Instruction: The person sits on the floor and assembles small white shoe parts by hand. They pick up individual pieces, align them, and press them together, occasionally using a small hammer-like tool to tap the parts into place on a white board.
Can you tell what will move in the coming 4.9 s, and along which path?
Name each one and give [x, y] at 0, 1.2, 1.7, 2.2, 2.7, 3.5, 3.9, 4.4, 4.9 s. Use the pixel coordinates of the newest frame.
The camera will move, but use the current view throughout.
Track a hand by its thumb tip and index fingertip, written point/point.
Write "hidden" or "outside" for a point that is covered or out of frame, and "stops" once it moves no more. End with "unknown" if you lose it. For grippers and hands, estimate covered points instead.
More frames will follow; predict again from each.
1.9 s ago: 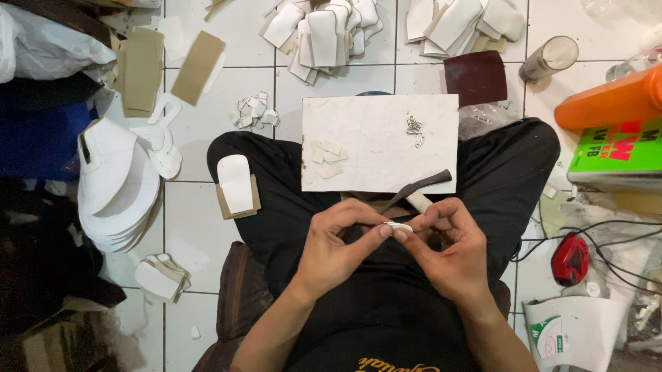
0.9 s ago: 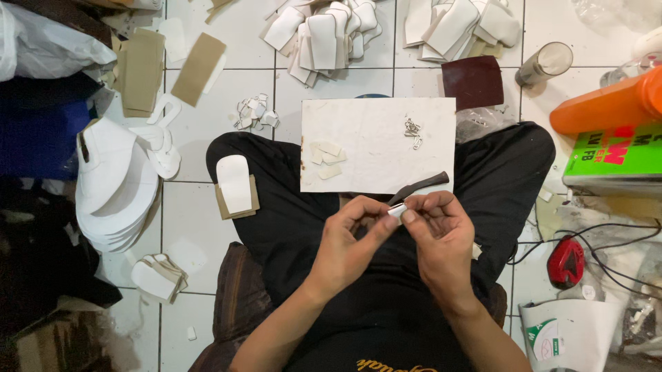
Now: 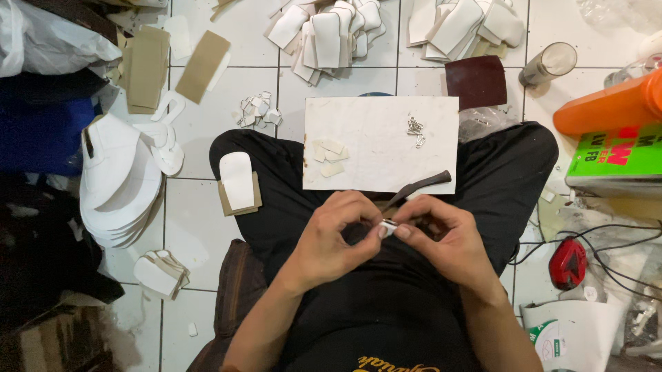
small white tab with metal ring: [388, 227] [395, 215] [391, 215] [384, 198] [375, 156] [384, 158] stops
small hammer with white handle: [419, 191] [419, 191] [419, 191] [419, 191] [419, 191] [396, 186] [385, 176] [383, 174] [378, 165]
left hand: [384, 226]/[381, 229] [387, 211]/[389, 214] [390, 213]/[391, 209] [387, 200]/[380, 197] [362, 164]/[368, 157] [376, 163]/[379, 159] [377, 164]/[378, 157] [375, 163]/[372, 155] [374, 164]/[372, 157]
right hand: [396, 229]/[398, 219] [400, 219]/[425, 192] [393, 217]/[397, 208] [385, 205]/[389, 200] [388, 156]/[391, 160] [419, 217]/[433, 197] [419, 189]/[407, 200] [415, 180]/[411, 196] [406, 170]/[408, 184]

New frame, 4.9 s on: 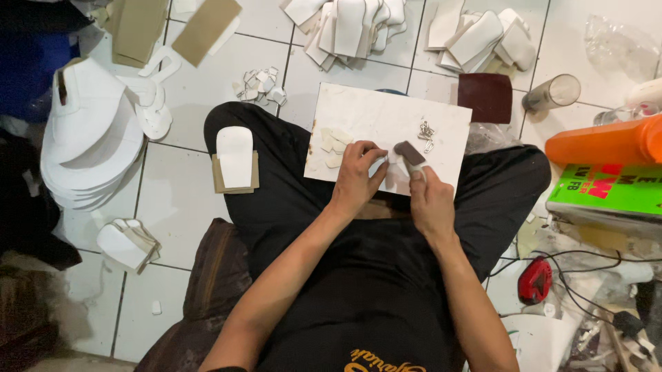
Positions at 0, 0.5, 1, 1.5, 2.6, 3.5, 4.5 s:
small white tab with metal ring: [392, 157] [393, 158] [392, 157] [393, 157] [414, 215] [413, 231] [398, 235]
small hammer with white handle: [414, 167] [418, 170] [420, 174] [418, 166] [446, 216] [440, 201] [440, 201]
left hand: [384, 163]/[384, 155] [386, 164]/[385, 155] [385, 163]/[385, 155] [386, 165]/[386, 154] [403, 213]/[405, 219] [419, 238]/[419, 226] [405, 237]/[402, 237]
right hand: [418, 174]/[415, 188] [421, 177]/[419, 192] [423, 182]/[421, 196] [422, 173]/[418, 188] [434, 224]/[444, 202] [411, 233]/[415, 236] [405, 230]/[409, 229]

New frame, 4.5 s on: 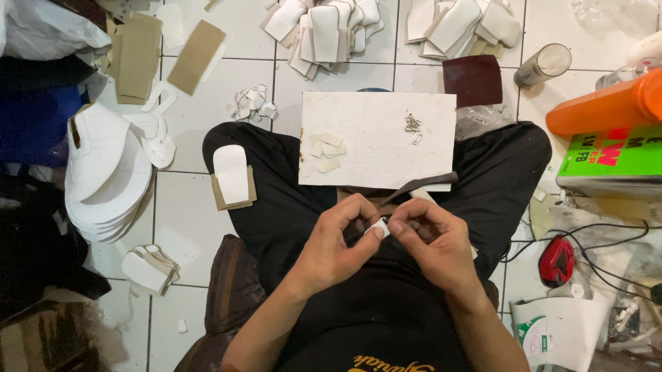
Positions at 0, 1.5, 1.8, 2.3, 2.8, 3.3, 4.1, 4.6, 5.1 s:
small white tab with metal ring: [380, 228] [245, 101] hidden hidden hidden hidden hidden hidden hidden
small white tab: hidden hidden hidden hidden [329, 141] [372, 186] [387, 233] [389, 244] [388, 235]
small metal ring: hidden hidden hidden hidden [417, 137] [422, 188] [406, 223] [408, 236] [406, 228]
left hand: [382, 229]/[380, 230] [235, 105]/[242, 98] [245, 97]/[247, 97] [320, 143]/[330, 132] [326, 140]/[330, 131] [377, 191]/[380, 182] [397, 236]/[400, 231] [401, 245]/[403, 239] [405, 234]/[406, 232]
right hand: [389, 223]/[393, 221] [413, 197]/[409, 189] [416, 198]/[412, 191] [418, 154]/[425, 148] [413, 144]/[423, 135] [422, 190]/[432, 174] [414, 229]/[410, 217] [412, 243]/[408, 225] [406, 238]/[408, 227]

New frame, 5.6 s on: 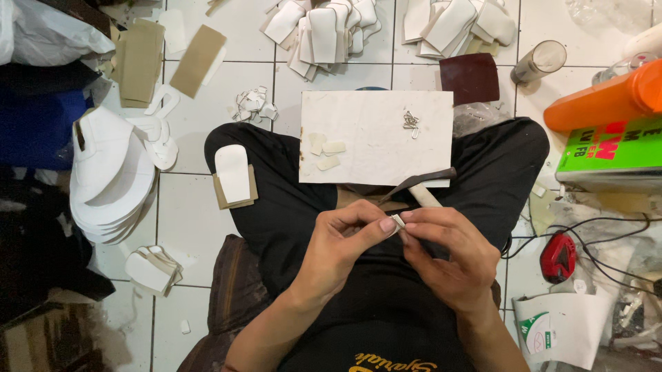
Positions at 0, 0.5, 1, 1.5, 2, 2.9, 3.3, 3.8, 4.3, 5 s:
small white tab: [394, 223] [395, 223] [385, 228] [382, 227] [382, 226] [389, 223] [391, 222] [387, 219] [406, 214] [406, 217]
small metal ring: [399, 220] [400, 218] [403, 229] hidden hidden [391, 211] [391, 207] [388, 204] [399, 208] [396, 219]
left hand: [392, 223]/[393, 231] [392, 224]/[390, 230] [404, 230]/[412, 209] [393, 229]/[394, 213] [392, 233]/[394, 220] [393, 219]/[394, 213] [395, 212]/[394, 206] [379, 210]/[385, 216] [399, 220]/[394, 198] [395, 225]/[390, 219]
right hand: [402, 233]/[407, 229] [405, 227]/[410, 226] [397, 237]/[408, 234] [397, 227]/[405, 225] [397, 230]/[403, 227] [396, 218]/[396, 213] [402, 206]/[393, 205] [401, 226]/[390, 207] [400, 217]/[409, 206] [396, 232]/[407, 224]

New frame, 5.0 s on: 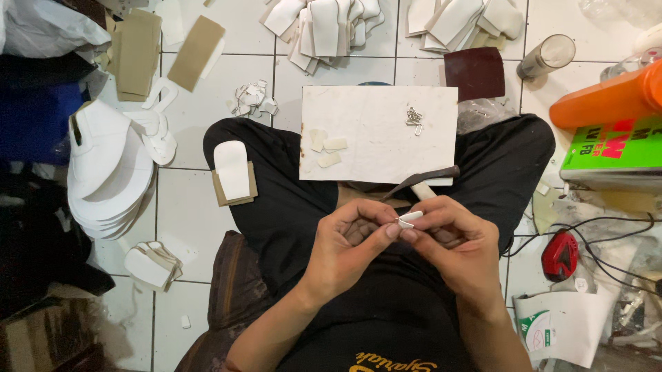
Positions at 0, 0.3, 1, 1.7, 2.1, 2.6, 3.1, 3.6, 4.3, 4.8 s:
small white tab: [410, 219] [407, 224] [410, 232] [407, 233] [413, 225] [403, 231] [403, 239] [402, 238] [406, 227] [404, 233]
left hand: [398, 228]/[393, 221] [394, 232]/[389, 230] [403, 241]/[396, 223] [394, 232]/[393, 233] [400, 230]/[400, 223] [397, 232]/[395, 232] [394, 246]/[395, 239] [397, 246]/[394, 241] [395, 233]/[391, 233] [389, 237]/[386, 240]
right hand: [398, 234]/[410, 226] [404, 235]/[412, 234] [404, 237]/[413, 200] [401, 241]/[413, 213] [410, 231]/[424, 212] [395, 237]/[401, 223] [400, 249]/[410, 244] [399, 247]/[408, 244] [404, 228]/[407, 231] [399, 239]/[406, 219]

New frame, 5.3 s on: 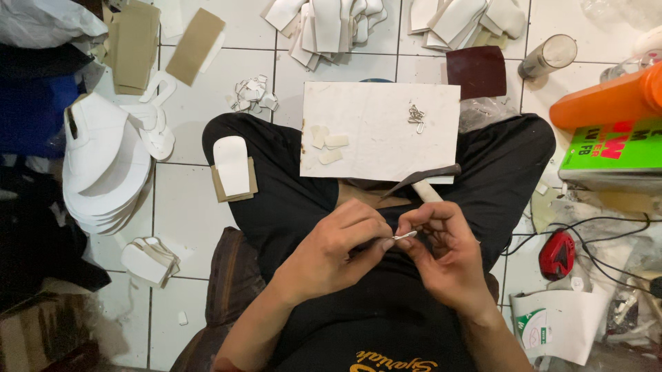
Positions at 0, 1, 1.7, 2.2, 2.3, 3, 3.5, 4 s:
small white tab: [404, 236] [404, 227] [399, 220] [401, 231] [408, 236] [403, 208] [394, 178] [370, 138]
left hand: [390, 240]/[388, 242] [392, 226]/[393, 225] [388, 227]/[385, 225] [388, 231]/[396, 227] [395, 230]/[401, 228] [393, 215]/[392, 204] [385, 179]/[384, 174] [369, 141]/[370, 145]
right hand: [401, 240]/[416, 222] [399, 238]/[418, 199] [400, 224]/[415, 203] [419, 228]/[407, 213] [418, 225]/[401, 224] [402, 213]/[424, 181] [391, 183]/[405, 162] [378, 138]/[373, 135]

